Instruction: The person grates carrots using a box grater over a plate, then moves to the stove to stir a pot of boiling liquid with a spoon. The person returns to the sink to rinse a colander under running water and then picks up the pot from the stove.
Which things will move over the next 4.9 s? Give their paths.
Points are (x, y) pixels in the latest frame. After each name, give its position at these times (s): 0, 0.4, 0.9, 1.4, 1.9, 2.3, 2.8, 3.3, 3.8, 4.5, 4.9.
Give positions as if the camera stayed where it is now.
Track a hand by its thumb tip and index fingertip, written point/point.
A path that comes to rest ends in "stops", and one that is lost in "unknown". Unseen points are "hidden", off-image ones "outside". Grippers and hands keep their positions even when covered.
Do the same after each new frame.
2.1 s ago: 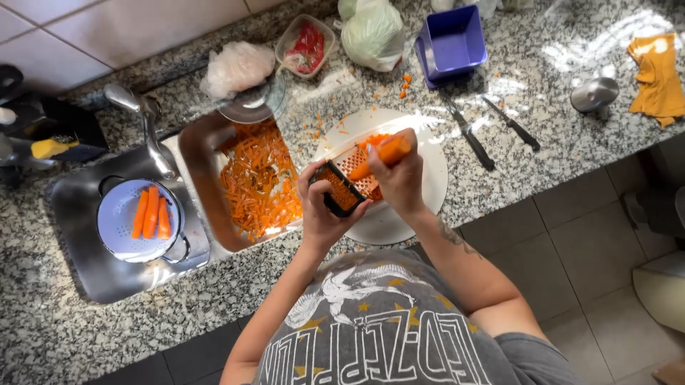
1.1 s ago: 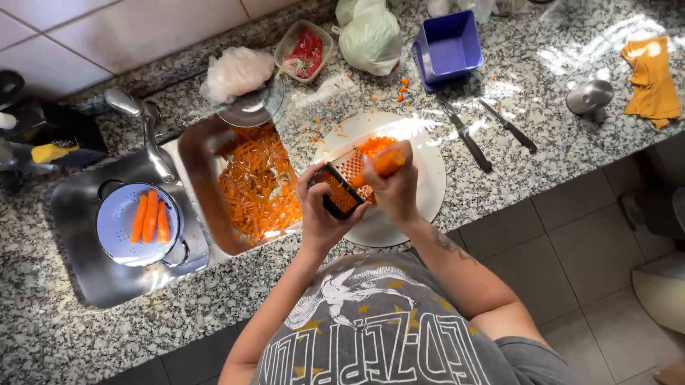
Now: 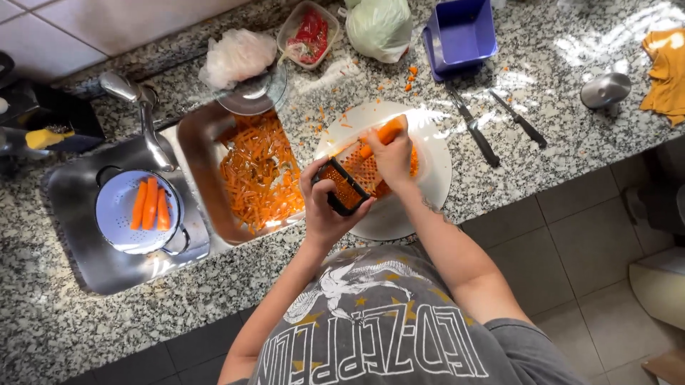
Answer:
thick peeled carrot: (382, 137) (374, 137) (376, 145) (388, 145) (391, 152) (392, 152) (393, 159) (383, 155) (379, 161) (379, 169) (383, 165)
right hand: (369, 132)/(387, 131) (358, 136)/(378, 134) (357, 145)/(374, 138) (365, 145)/(387, 139) (373, 152)/(388, 148) (371, 152)/(387, 145) (377, 154)/(390, 161) (373, 146)/(387, 151) (365, 156)/(377, 154) (368, 162)/(380, 167) (368, 166)/(381, 165)

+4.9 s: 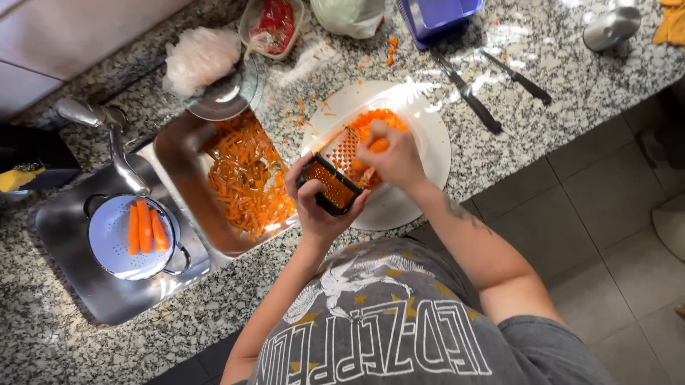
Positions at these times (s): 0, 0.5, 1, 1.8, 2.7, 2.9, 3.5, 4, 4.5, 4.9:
thick peeled carrot: (371, 152) (367, 143) (360, 137) (344, 142) (351, 151) (363, 139) (361, 142) (350, 166) (367, 150) (355, 166)
right hand: (355, 155)/(369, 152) (354, 139)/(365, 139) (351, 132)/(362, 133) (336, 132)/(346, 138) (339, 140)/(348, 146) (348, 129)/(356, 135) (360, 129)/(363, 124) (351, 145)/(349, 143) (366, 135)/(366, 133) (353, 144)/(356, 144)

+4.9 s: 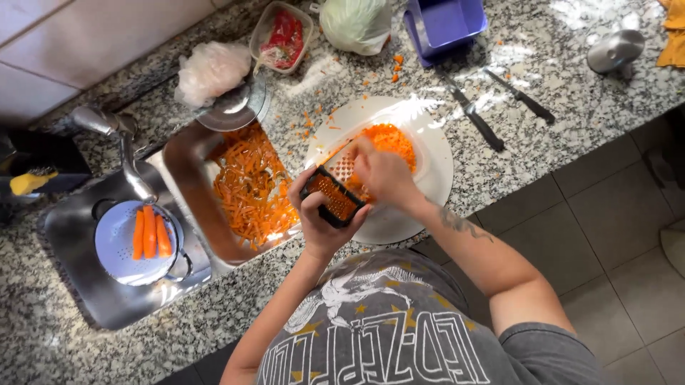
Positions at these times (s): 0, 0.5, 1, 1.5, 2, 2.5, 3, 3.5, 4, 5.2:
left hand: (367, 206)/(324, 203) (374, 220)/(326, 204) (369, 219)/(323, 204) (372, 218)/(324, 202) (373, 215)/(325, 201) (369, 210)/(325, 203) stops
right hand: (355, 158)/(358, 158) (360, 147)/(362, 144) (343, 157)/(342, 150) (339, 145)/(345, 141) (341, 149)/(348, 140) (350, 168)/(356, 158) (353, 172)/(355, 168) (364, 161)/(366, 158) (352, 164)/(359, 164) (349, 160)/(361, 164)

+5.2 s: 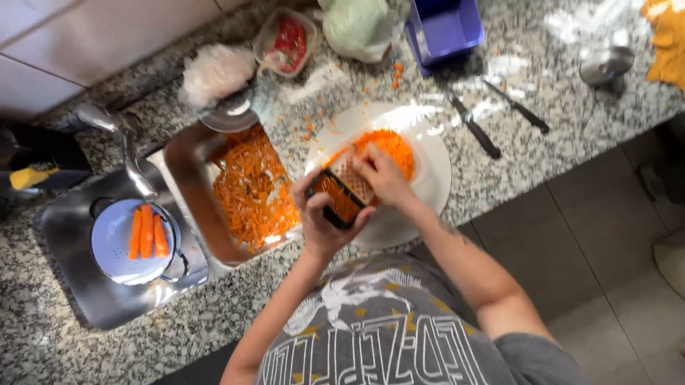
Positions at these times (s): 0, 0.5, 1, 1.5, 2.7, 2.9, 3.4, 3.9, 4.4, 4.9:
right hand: (352, 163)/(363, 168) (359, 166)/(366, 171) (359, 164)/(368, 173) (381, 165)/(377, 166) (365, 167)/(368, 168) (361, 167)/(364, 169) (355, 171)/(361, 175) (355, 173)/(358, 175) (356, 171)/(361, 177) (359, 166)/(365, 170)

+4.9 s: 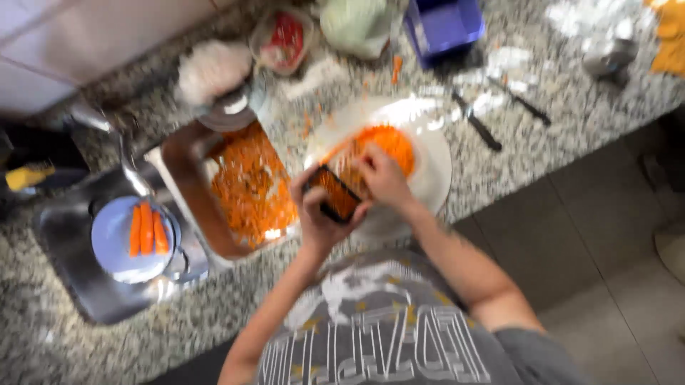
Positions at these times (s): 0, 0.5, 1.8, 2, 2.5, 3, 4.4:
metal box grater with black handle: (339, 186) (338, 188) (343, 182) (342, 183) (342, 189) (340, 181) (327, 176)
thick peeled carrot: hidden hidden (396, 102) (387, 88) (391, 78) stops
left hand: (368, 207)/(326, 198) (366, 208)/(325, 201) (367, 203)/(324, 196) (369, 205)/(325, 197) (381, 222)/(333, 216) (380, 214)/(333, 213) (366, 205)/(314, 197)
right hand: (357, 161)/(363, 165) (356, 162)/(366, 166) (391, 104)/(392, 100) (393, 95)/(382, 88) (395, 162)/(375, 144) (403, 169)/(384, 154) (395, 171)/(383, 155)

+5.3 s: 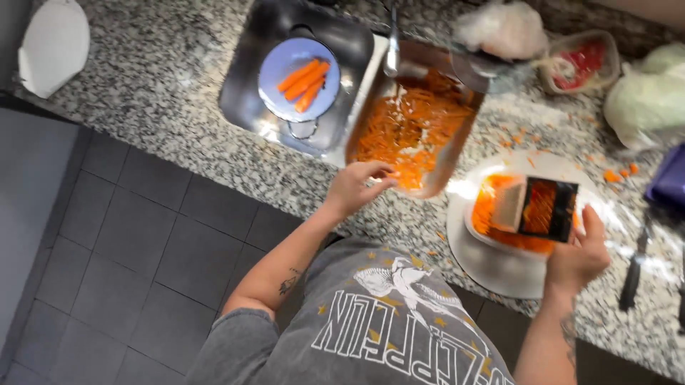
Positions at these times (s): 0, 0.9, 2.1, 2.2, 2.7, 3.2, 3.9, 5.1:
metal box grater with black handle: (537, 207) (537, 207) (537, 207) (537, 207) (552, 208) (520, 201) (524, 207) (520, 209)
tapered peeled carrot: (310, 94) (317, 95) outside outside (588, 229) (541, 217) (557, 214) (545, 220)
left hand: (394, 179)/(393, 172) (317, 109)/(315, 114) (449, 266)/(462, 250) (437, 218)/(441, 203) (601, 259)/(608, 211) (555, 233)/(538, 213) (561, 233)/(544, 214) (562, 236)/(548, 216)
right hand: (568, 221)/(589, 207) (607, 251)/(644, 246) outside outside (657, 241)/(649, 252) (594, 216)/(597, 226) (614, 215)/(614, 228) (599, 212)/(599, 226)

